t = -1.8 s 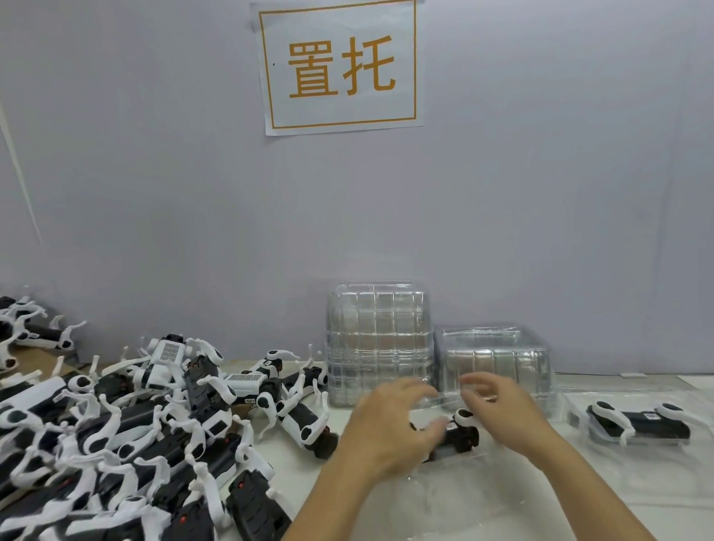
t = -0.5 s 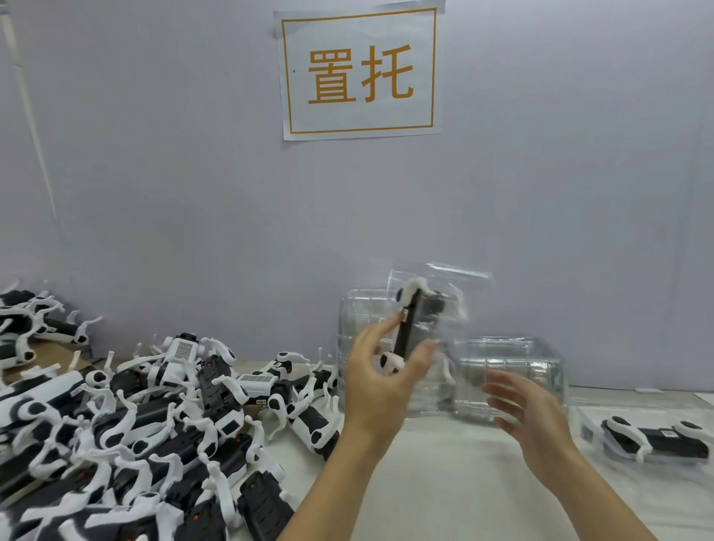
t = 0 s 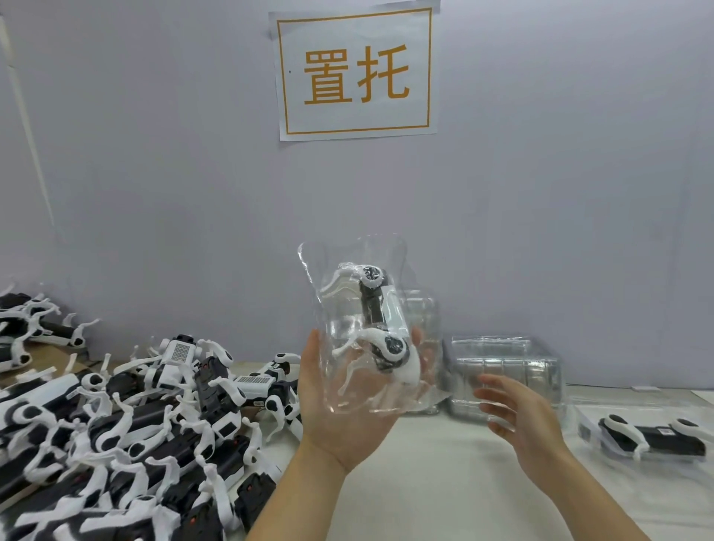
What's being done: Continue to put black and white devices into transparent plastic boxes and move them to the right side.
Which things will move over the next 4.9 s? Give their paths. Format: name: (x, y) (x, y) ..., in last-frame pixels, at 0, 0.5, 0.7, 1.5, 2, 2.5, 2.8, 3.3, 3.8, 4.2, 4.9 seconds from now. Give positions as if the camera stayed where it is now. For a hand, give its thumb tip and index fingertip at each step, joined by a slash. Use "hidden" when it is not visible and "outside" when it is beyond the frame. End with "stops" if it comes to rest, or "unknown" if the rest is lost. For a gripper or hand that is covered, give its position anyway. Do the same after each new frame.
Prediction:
black and white robot dog: (379, 319) (418, 335) (418, 337) (397, 344) (423, 356) (421, 358) (430, 405) (439, 455) (421, 455) (475, 438) (546, 433)
clear plastic tray: (366, 327) (403, 342) (399, 342) (392, 338) (414, 363) (421, 370) (429, 431) (452, 484) (445, 483) (448, 474) (556, 460)
left hand: (328, 335)/(380, 345) (367, 325)/(410, 327) (366, 326)/(410, 334) (370, 317)/(399, 325) (402, 337)/(412, 332) (414, 346)/(421, 340) (458, 437)/(432, 386) (419, 427)/(413, 395) (368, 419)/(396, 406) (368, 394)/(384, 394) (362, 388)/(381, 392)
right hand: (492, 381)/(473, 383) (490, 358)/(466, 364) (455, 332)/(428, 324) (410, 364)/(414, 359) (438, 341)/(444, 325) (469, 343)/(460, 319) (533, 355)/(514, 329) (437, 409)/(417, 399) (403, 437)/(390, 439) (368, 421)/(355, 410) (440, 418)/(417, 399)

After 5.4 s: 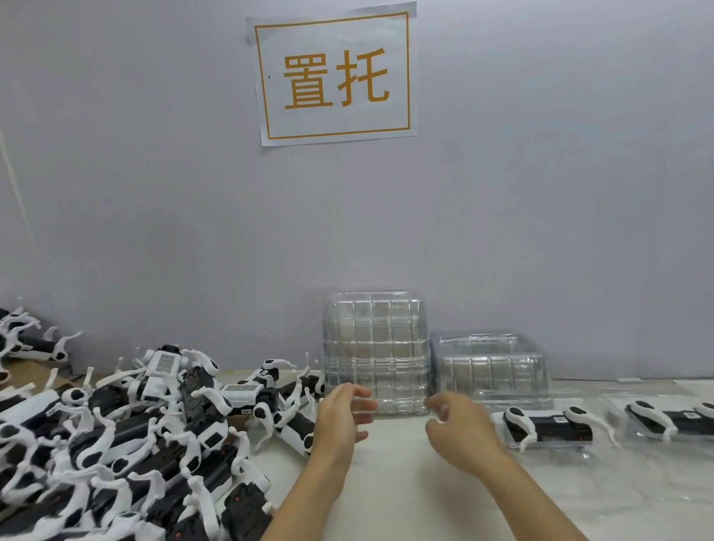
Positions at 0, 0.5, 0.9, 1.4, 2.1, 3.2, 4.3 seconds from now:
clear plastic tray: hidden (378, 307) (379, 308) (399, 252) (402, 316) (332, 315) (404, 461)
clear plastic tray: hidden hidden hidden (404, 250) (405, 313) (526, 318) (498, 334)
black and white robot dog: (295, 431) (295, 431) (295, 431) (295, 431) (295, 431) (295, 431) (318, 440)
left hand: (352, 393)/(371, 398) (383, 349)/(390, 340) (374, 318)/(371, 303) (367, 256)/(372, 246) (374, 314)/(381, 313) (308, 306)/(317, 307) (332, 415)/(335, 403)
right hand: (433, 418)/(423, 397) (423, 428)/(406, 417) (418, 432)/(401, 424) (417, 427)/(400, 416) (415, 318)/(410, 325) (539, 339)/(540, 339) (406, 442)/(387, 396)

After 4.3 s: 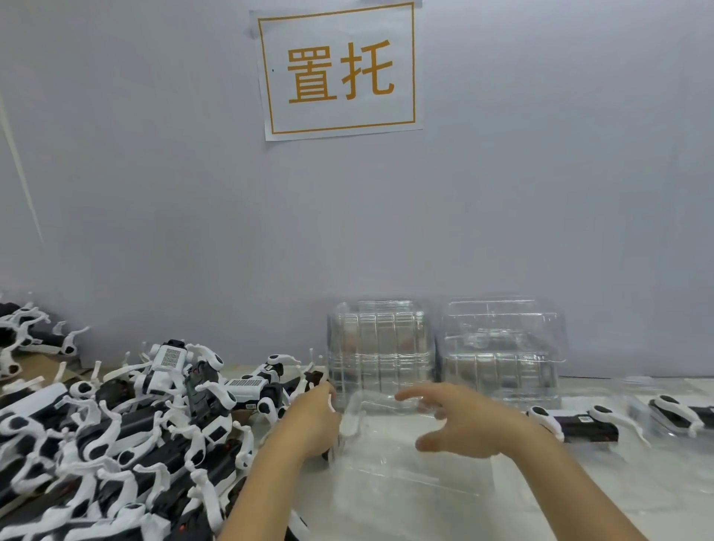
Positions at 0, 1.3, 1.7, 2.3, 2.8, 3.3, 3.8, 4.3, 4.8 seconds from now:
clear plastic tray: (407, 457) (416, 471) (416, 471) (416, 471) (416, 471) (416, 471) (416, 472) (419, 471) (428, 471)
black and white robot dog: (321, 435) (351, 329) (409, 325) (372, 305) (472, 337) (418, 368) (417, 373) (407, 418) (404, 426)
left hand: (335, 410)/(339, 399) (300, 327)/(297, 306) (358, 318)/(344, 297) (378, 313)/(351, 308) (428, 331)/(434, 335) (391, 326)/(403, 322) (367, 413)/(379, 394) (358, 426)/(376, 403) (360, 423)/(381, 405)
right hand: (410, 438)/(391, 392) (403, 381)/(415, 308) (404, 354)/(425, 324) (436, 313)/(440, 315) (457, 301)/(462, 313) (391, 377)/(399, 351) (407, 379)/(408, 373) (397, 431)/(392, 423) (402, 434)/(400, 428)

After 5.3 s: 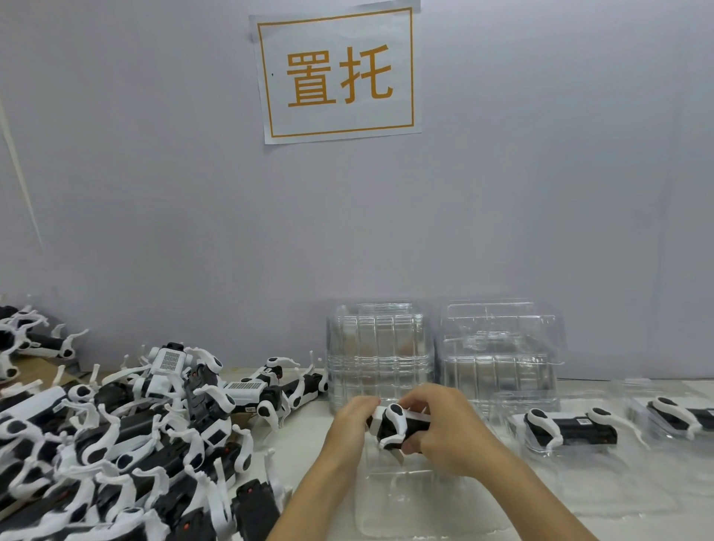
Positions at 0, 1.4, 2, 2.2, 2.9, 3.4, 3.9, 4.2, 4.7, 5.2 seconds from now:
black and white robot dog: (406, 427) (408, 432) (409, 434) (408, 433) (410, 441) (408, 446) (407, 446) (405, 446) (407, 448) (422, 447)
left hand: (376, 401)/(388, 410) (371, 407)/(377, 404) (371, 412)/(376, 404) (373, 415)/(376, 405) (370, 432)/(374, 409) (369, 443)/(376, 409) stops
right hand: (404, 450)/(393, 419) (399, 450)/(390, 423) (402, 452)/(392, 424) (405, 452)/(394, 426) (402, 453)/(392, 417) (403, 456)/(391, 420) (400, 426)/(389, 425) (380, 430)/(384, 424) (379, 435)/(380, 436) (440, 430)/(438, 423)

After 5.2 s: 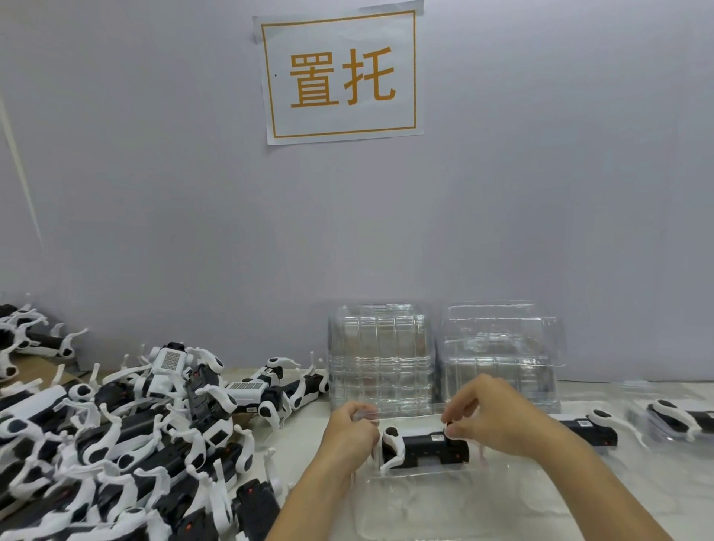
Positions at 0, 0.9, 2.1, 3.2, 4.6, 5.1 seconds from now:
clear plastic tray: (430, 475) (430, 476) (427, 477) (428, 473) (407, 340) (408, 340)
black and white robot dog: (424, 447) (415, 445) (409, 447) (428, 443) (391, 328) (392, 328)
left hand: (369, 441)/(379, 412) (368, 434)/(376, 411) (365, 419)/(375, 407) (458, 482)/(431, 416) (424, 378)/(391, 326) (427, 378)/(394, 326)
right hand: (441, 431)/(439, 424) (397, 430)/(406, 407) (382, 417)/(392, 448) (443, 377)/(434, 397) (443, 411)/(427, 410) (442, 411)/(426, 410)

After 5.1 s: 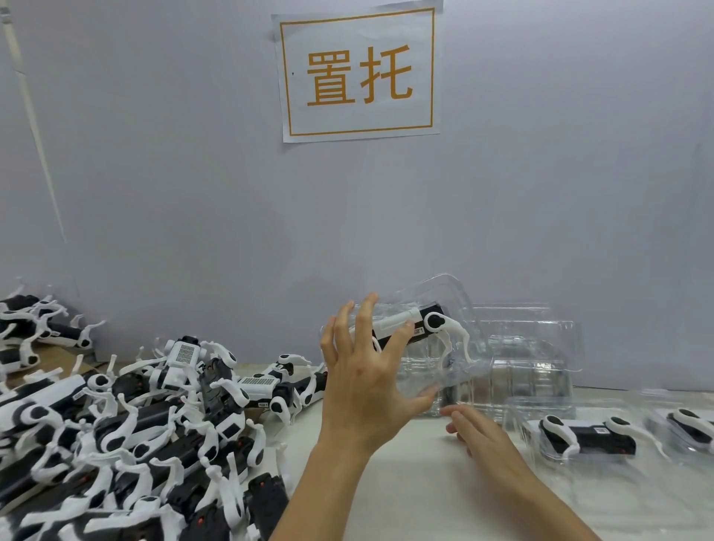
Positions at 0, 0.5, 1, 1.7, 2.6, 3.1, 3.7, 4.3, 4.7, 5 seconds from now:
clear plastic tray: (422, 340) (379, 334) (365, 339) (359, 329) (362, 332) (399, 356) (400, 360) (374, 336) (397, 358) (413, 386)
black and white robot dog: (406, 328) (386, 325) (375, 322) (374, 323) (372, 324) (406, 347) (406, 352) (385, 330) (396, 340) (408, 372)
left hand: (441, 379)/(407, 325) (363, 313)/(384, 314) (297, 317)/(340, 322) (321, 316)/(374, 317) (318, 319)/(365, 320) (361, 329)/(398, 337) (366, 331)/(398, 340) (342, 313)/(376, 323) (396, 336)/(394, 330) (440, 406)/(412, 357)
right hand: (454, 413)/(438, 411) (453, 413)/(437, 412) (451, 419)/(433, 418) (419, 340)/(412, 325) (392, 362)/(392, 357) (411, 313)/(418, 300) (413, 321)/(421, 307) (392, 348)/(394, 344) (465, 317)/(453, 308) (473, 299)/(471, 283)

